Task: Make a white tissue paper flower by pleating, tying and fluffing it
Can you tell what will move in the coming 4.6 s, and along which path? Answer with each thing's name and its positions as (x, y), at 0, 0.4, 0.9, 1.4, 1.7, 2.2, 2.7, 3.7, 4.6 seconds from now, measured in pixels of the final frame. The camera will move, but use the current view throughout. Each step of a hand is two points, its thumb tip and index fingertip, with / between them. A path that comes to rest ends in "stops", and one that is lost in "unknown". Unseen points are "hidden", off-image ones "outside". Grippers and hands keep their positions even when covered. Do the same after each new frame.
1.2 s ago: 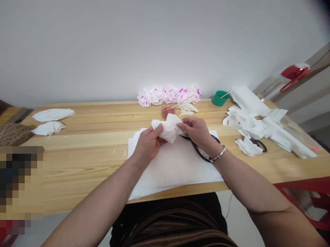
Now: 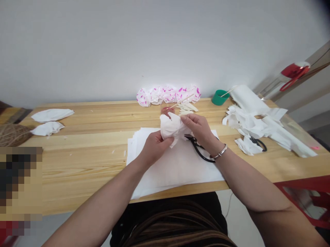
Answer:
white tissue paper flower: (171, 127) (171, 134) (170, 131) (172, 133) (172, 131) (170, 125) (169, 122) stops
left hand: (174, 138)/(175, 139) (170, 129)/(172, 132) (168, 127)/(170, 129) (168, 127)/(171, 133) (165, 124)/(170, 128) (168, 127)/(170, 126) (167, 125)/(169, 131) (171, 130)/(173, 130) (170, 129)/(173, 130)
right hand: (181, 116)/(184, 125) (175, 126)/(180, 125) (175, 127)/(181, 127) (176, 124)/(179, 130) (178, 122)/(181, 128) (178, 121)/(179, 117) (174, 131)/(173, 133) stops

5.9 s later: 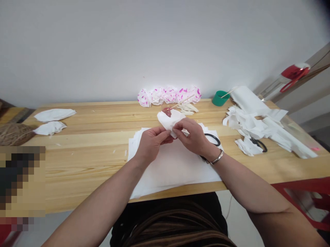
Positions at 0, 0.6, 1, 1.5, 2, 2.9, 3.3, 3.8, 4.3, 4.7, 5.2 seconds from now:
white tissue paper flower: (170, 121) (170, 122) (171, 123) (171, 123) (166, 125) (171, 127) (174, 128) (172, 126) (167, 127) stops
left hand: (172, 130)/(174, 131) (171, 130)/(173, 131) (171, 131)/(172, 131) (173, 133)/(173, 136) (173, 130)/(174, 130) (171, 129)/(172, 131) (178, 137)/(179, 136) (171, 130)/(172, 129) (168, 126)/(170, 127) (164, 124)/(166, 124) (172, 130)/(170, 128)
right hand: (177, 129)/(176, 132) (178, 127)/(178, 130) (181, 121)/(181, 123) (178, 125)/(181, 129) (176, 127)/(177, 131) (176, 127)/(179, 123) (181, 122)/(182, 123) (187, 113)/(187, 118) (175, 126)/(180, 129) stops

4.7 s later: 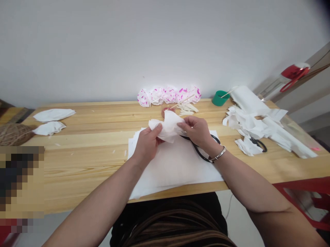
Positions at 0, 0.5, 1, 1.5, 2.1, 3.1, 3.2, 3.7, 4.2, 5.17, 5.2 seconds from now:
left hand: (164, 124)/(166, 124) (172, 130)/(170, 128) (177, 139)/(177, 132) (167, 125)/(171, 130) (170, 128)/(174, 129) (167, 125)/(169, 127) (168, 126)/(169, 128) (171, 130)/(171, 129) (173, 130)/(174, 136) (176, 134)/(175, 134) (176, 135)/(176, 134)
right hand: (178, 124)/(183, 128) (176, 125)/(181, 130) (181, 120)/(184, 125) (176, 125)/(182, 130) (182, 118)/(189, 127) (175, 131)/(176, 132) (177, 129)/(177, 131) (187, 121)/(188, 122) (175, 129)/(178, 131) (175, 127)/(181, 128) (175, 126)/(181, 129)

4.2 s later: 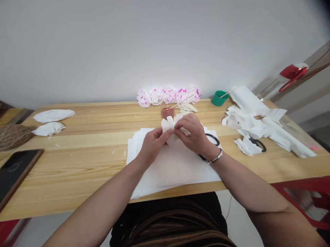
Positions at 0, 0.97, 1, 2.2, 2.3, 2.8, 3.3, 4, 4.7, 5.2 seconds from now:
left hand: (172, 130)/(173, 136) (175, 134)/(175, 134) (176, 135)/(175, 135) (172, 131)/(175, 133) (171, 130)/(174, 131) (161, 123)/(164, 123) (166, 125)/(168, 125) (175, 137)/(173, 135) (174, 135)/(173, 130) (165, 125)/(168, 127)
right hand: (174, 129)/(177, 131) (174, 127)/(180, 128) (175, 126)/(181, 129) (178, 122)/(187, 131) (179, 121)/(187, 131) (176, 124)/(178, 126) (176, 125)/(178, 127) (179, 122)/(181, 127) (181, 118)/(181, 122) (175, 125)/(180, 128)

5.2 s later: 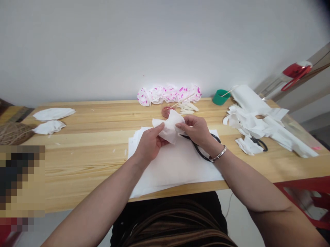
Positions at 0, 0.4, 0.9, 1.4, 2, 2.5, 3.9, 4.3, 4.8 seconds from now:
white tissue paper flower: (169, 127) (168, 126) (170, 125) (171, 125) (172, 121) stops
left hand: (166, 124)/(169, 126) (163, 122)/(165, 124) (176, 133)/(174, 127) (167, 130)/(169, 125) (171, 128)/(171, 129) (171, 129)/(175, 130) (172, 130)/(176, 129) (171, 129)/(174, 130) (168, 128)/(170, 127)
right hand: (176, 124)/(181, 127) (178, 123)/(181, 126) (179, 121)/(181, 125) (180, 121)/(181, 118) (176, 130)/(174, 131) (175, 128)/(175, 131) unknown

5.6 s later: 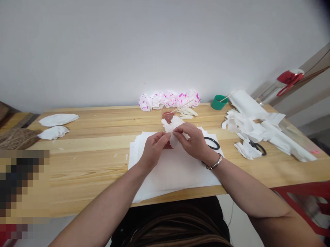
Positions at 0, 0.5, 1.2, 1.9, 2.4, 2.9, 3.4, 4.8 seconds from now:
white tissue paper flower: (172, 126) (170, 129) (170, 130) (173, 130) (168, 128) (166, 129) (167, 130) (171, 134)
left hand: (171, 134)/(173, 141) (168, 131)/(170, 139) (178, 142)/(168, 149) (170, 133)/(173, 141) (170, 134)/(171, 131) (166, 129)/(168, 130) (166, 129)/(170, 129) (170, 133)/(171, 140)
right hand: (176, 133)/(175, 136) (179, 128)/(178, 131) (175, 132)/(176, 136) (182, 123)/(181, 128) (174, 131)/(177, 128) (178, 130)/(176, 130) (175, 130)/(177, 131) (179, 127)/(180, 130)

